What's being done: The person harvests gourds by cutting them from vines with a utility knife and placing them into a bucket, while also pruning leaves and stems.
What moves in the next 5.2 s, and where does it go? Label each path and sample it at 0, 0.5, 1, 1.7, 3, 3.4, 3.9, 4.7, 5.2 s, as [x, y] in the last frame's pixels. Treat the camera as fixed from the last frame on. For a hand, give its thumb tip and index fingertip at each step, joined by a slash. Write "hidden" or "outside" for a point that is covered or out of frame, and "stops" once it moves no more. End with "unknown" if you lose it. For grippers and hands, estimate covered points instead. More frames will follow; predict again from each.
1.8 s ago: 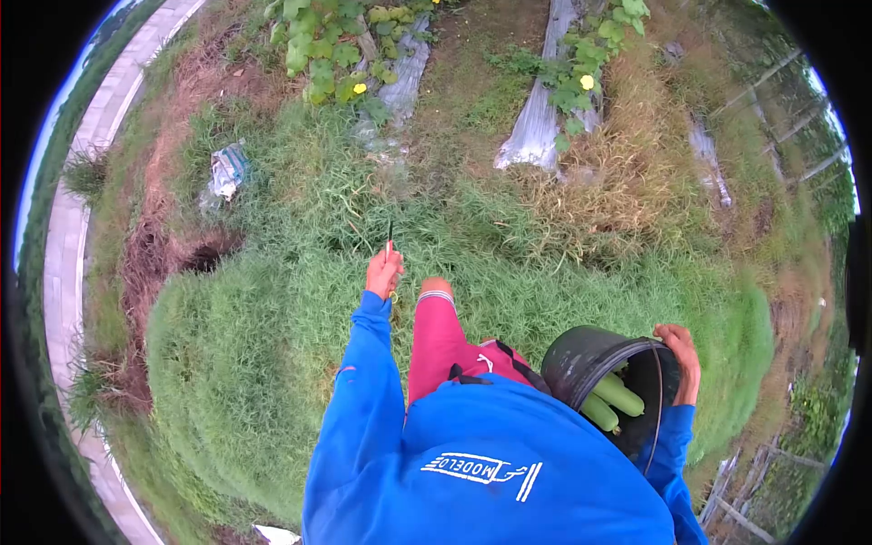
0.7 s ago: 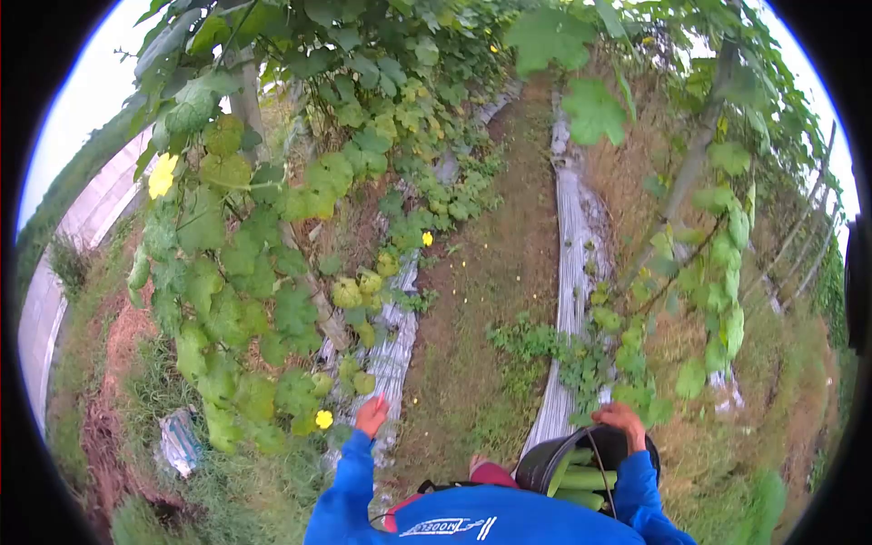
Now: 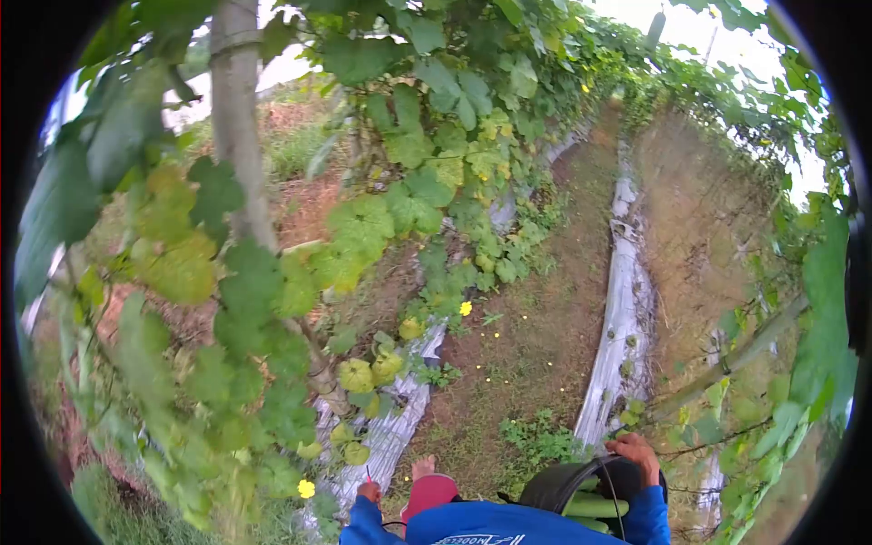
red utility knife: [368, 480] [406, 395] hidden hidden [571, 209] [565, 211] [583, 173] [570, 154] [564, 146]
black bucket of gourds: [590, 497] [613, 410] [649, 344] [649, 281] [654, 197] [647, 187] [641, 154] [629, 144] [622, 129]
left hand: [377, 484]/[378, 486] [408, 380]/[410, 385] [511, 335]/[510, 339] [558, 301]/[554, 301] [575, 209]/[574, 214] [568, 213]/[568, 215] [584, 171]/[584, 173] [591, 165]/[591, 166] [566, 147]/[566, 147]
right hand: [610, 446]/[614, 450] [612, 370]/[617, 378] [644, 324]/[646, 334] [640, 279]/[643, 290] [672, 202]/[667, 204] [659, 189]/[657, 191] [650, 158]/[647, 158] [635, 149]/[633, 152] [635, 134]/[634, 135]

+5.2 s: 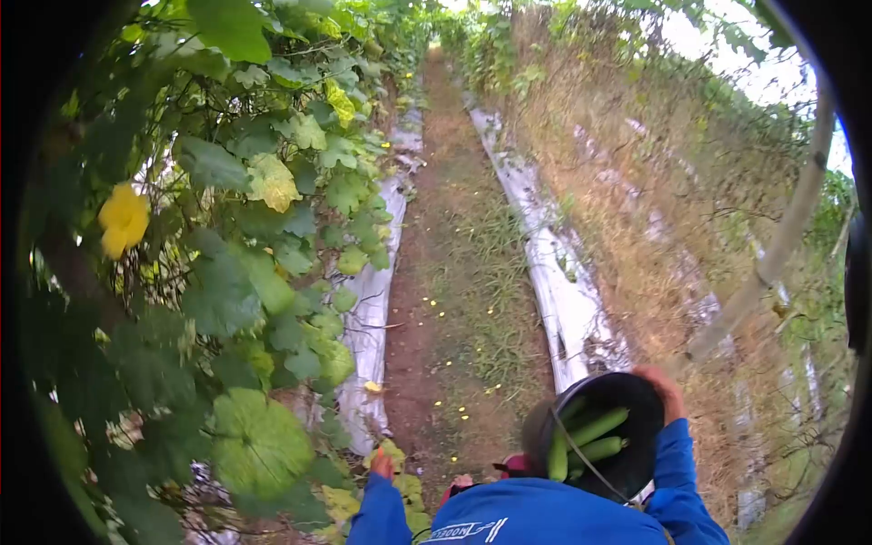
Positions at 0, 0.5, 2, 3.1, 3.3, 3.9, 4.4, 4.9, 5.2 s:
red utility knife: [381, 456] [379, 393] [337, 104] [332, 83] [326, 86] [343, 58] [366, 80] [349, 95] [346, 100]
black bucket of gourds: [595, 436] [565, 359] [457, 152] stops
dark green lobed leaf: hidden hidden [346, 69] [346, 69] [348, 54] [362, 57] [380, 86] [441, 205] [441, 205]
left hand: [387, 452]/[389, 453] [388, 391]/[389, 394] [342, 101]/[342, 104] [326, 64]/[327, 71] [321, 67]/[322, 72] [347, 57]/[344, 67] [370, 78]/[366, 89] [352, 93]/[351, 103] [350, 97]/[351, 109]
right hand: [654, 371]/[642, 369] [594, 252]/[586, 253] [361, 61]/[355, 66] [354, 51]/[349, 61] [346, 58]/[349, 64] [363, 65]/[362, 72] [386, 84]/[388, 85] [361, 88]/[355, 97] [364, 93]/[362, 98]

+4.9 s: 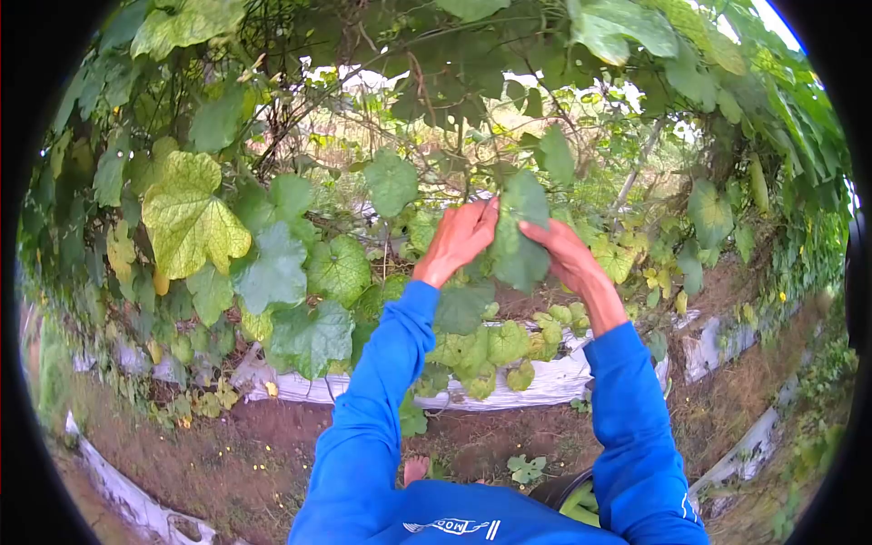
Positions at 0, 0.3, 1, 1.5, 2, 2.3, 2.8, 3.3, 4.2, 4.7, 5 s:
red utility knife: [490, 204] [496, 209] [549, 128] [620, 74] [658, 94] [701, 96] [678, 43] [657, 161] [691, 102] [668, 130] [704, 218]
grey-green veined leaf: [520, 229] [537, 241] hidden hidden hidden hidden hidden hidden hidden hidden hidden
yellow-green leaf: hidden hidden hidden [685, 14] [760, 71] [760, 81] [713, 71] [703, 230] hidden hidden hidden
left hand: [493, 206]/[478, 225] [502, 211]/[492, 238] [575, 82]/[577, 121] [634, 39]/[638, 69] [672, 66]/[673, 100] [718, 75]/[714, 100] [683, 19]/[687, 37] [687, 154]/[665, 177] [696, 106]/[692, 135] [667, 92]/[675, 118] [735, 200]/[714, 219]
right hand: [526, 219]/[516, 222] [553, 238]/[546, 243] [605, 32]/[623, 2] [718, 46]/[728, 22] [779, 81]/[778, 92] [787, 95]/[774, 89] [769, 62]/[783, 77] [755, 112]/[756, 112] [797, 159]/[796, 153] [794, 170]/[793, 155] [795, 172]/[791, 154]

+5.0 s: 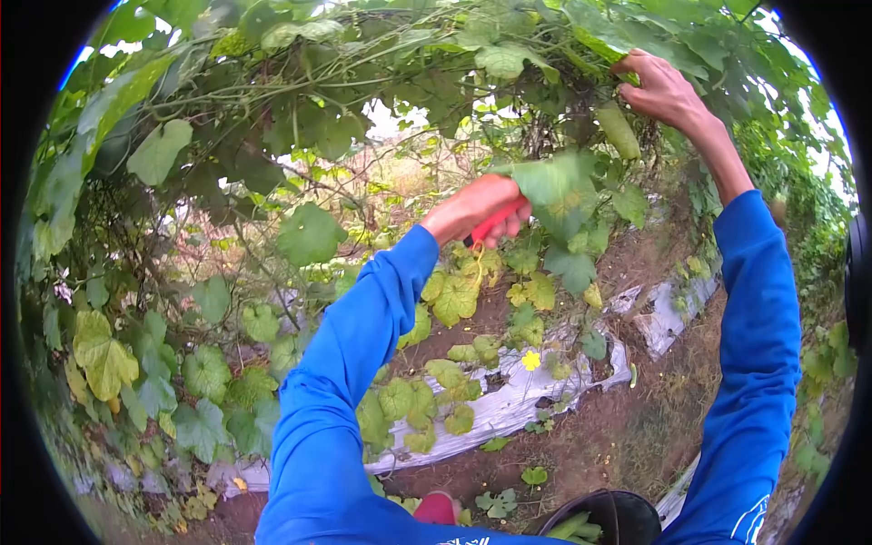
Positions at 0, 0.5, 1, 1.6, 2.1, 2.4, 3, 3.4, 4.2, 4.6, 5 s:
red utility knife: [497, 218] [569, 211] [590, 89] [624, 142] [650, 116] [647, 145] [652, 144] [610, 67] [656, 113] [570, 38] [589, 56]
round light green leaf: hidden hidden hidden hidden [700, 85] [706, 134] hidden hidden hidden hidden hidden
left hand: [535, 174]/[519, 211] [602, 195]/[578, 221] [597, 69]/[602, 89] [631, 119]/[634, 142] [653, 96]/[659, 111] [654, 129]/[655, 149] [660, 129]/[659, 150] [608, 42]/[620, 57] [663, 106]/[659, 132] [561, 15]/[579, 26] [587, 35]/[604, 51]
right hand: [629, 87]/[621, 69] [673, 150]/[677, 159] [649, 75]/[652, 59] [659, 87]/[664, 69] [698, 103]/[699, 103] [725, 135]/[728, 141] [710, 101]/[710, 94] [696, 48]/[700, 21] [655, 31]/[655, 13] outside outside

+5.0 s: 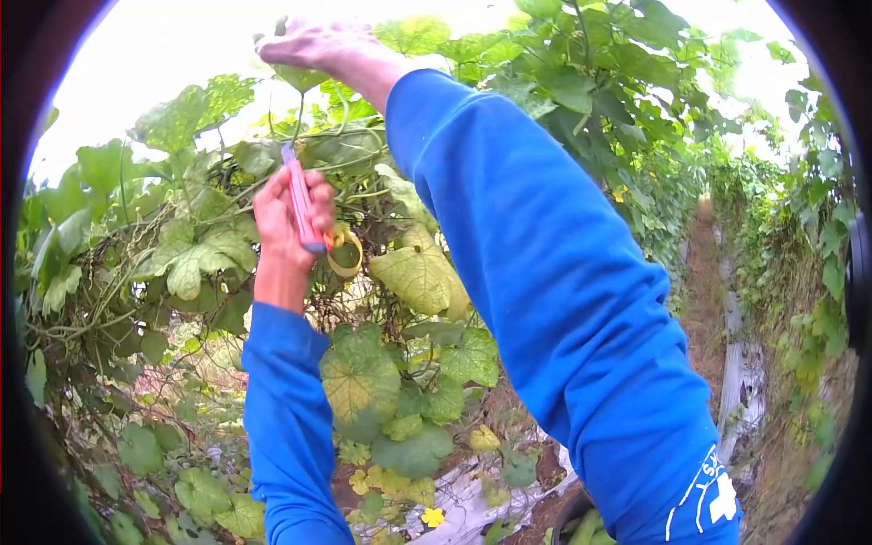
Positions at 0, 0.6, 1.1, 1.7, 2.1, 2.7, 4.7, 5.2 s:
red utility knife: [301, 202] [471, 234] [549, 222] [519, 133] [554, 189] hidden [668, 335] [667, 312]
broad green leaf: hidden [514, 97] [538, 108] [629, 269] hidden hidden hidden hidden
left hand: [296, 168]/[320, 182] [474, 191]/[490, 228] [559, 194]/[565, 221] [527, 108]/[531, 128] [564, 163]/[563, 189] [584, 433]/[577, 451] [668, 333]/[669, 338] [670, 308]/[669, 313]
right hand: [268, 53]/[303, 42] [557, 92]/[553, 52] [571, 108]/[575, 103] [633, 243]/[634, 241] [658, 244]/[658, 243] [692, 317]/[689, 322] [708, 325]/[699, 330] [700, 313]/[694, 316]

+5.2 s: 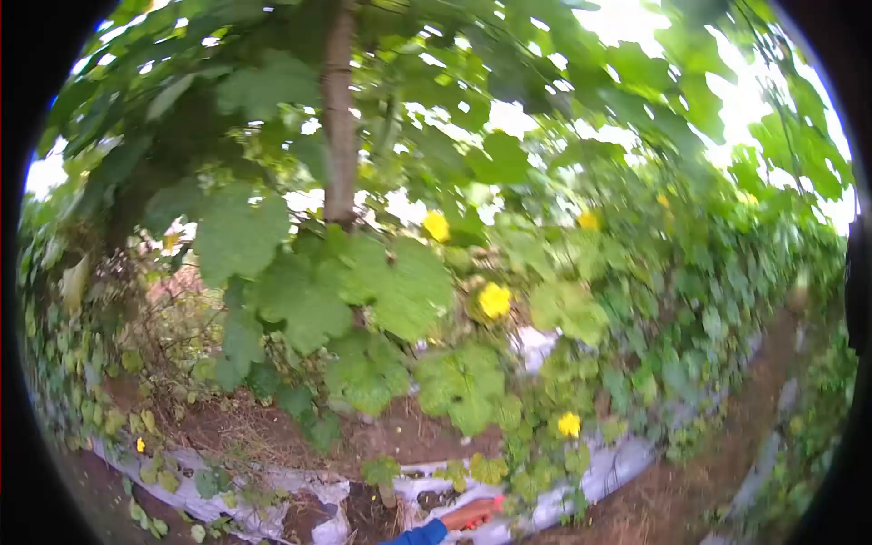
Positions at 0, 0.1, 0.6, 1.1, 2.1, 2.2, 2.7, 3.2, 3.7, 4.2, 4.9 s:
red utility knife: [488, 510] [470, 526] outside [595, 481] [720, 411] [728, 395] [751, 306] [749, 289] [760, 283] [751, 266] [743, 349]
light green gourd: hidden hidden hidden hidden [753, 279] [753, 279] [753, 279] [753, 279] [758, 280] [762, 282] [787, 331]
left hand: [498, 508]/[499, 512] [481, 521]/[483, 524] outside [602, 478]/[599, 483] [724, 411]/[720, 417] [731, 395]/[728, 401] [753, 307]/[751, 310] [750, 283]/[749, 286] [762, 283]/[760, 286] [752, 268]/[750, 263] [746, 349]/[744, 353]
right hand: outside/[576, 544] outside outside [675, 512]/[667, 517] [759, 409]/[755, 414] [760, 401]/[755, 406] [770, 355]/[767, 360] [766, 287]/[764, 288] [766, 282]/[761, 283] [774, 282]/[766, 283] [789, 330]/[786, 338]

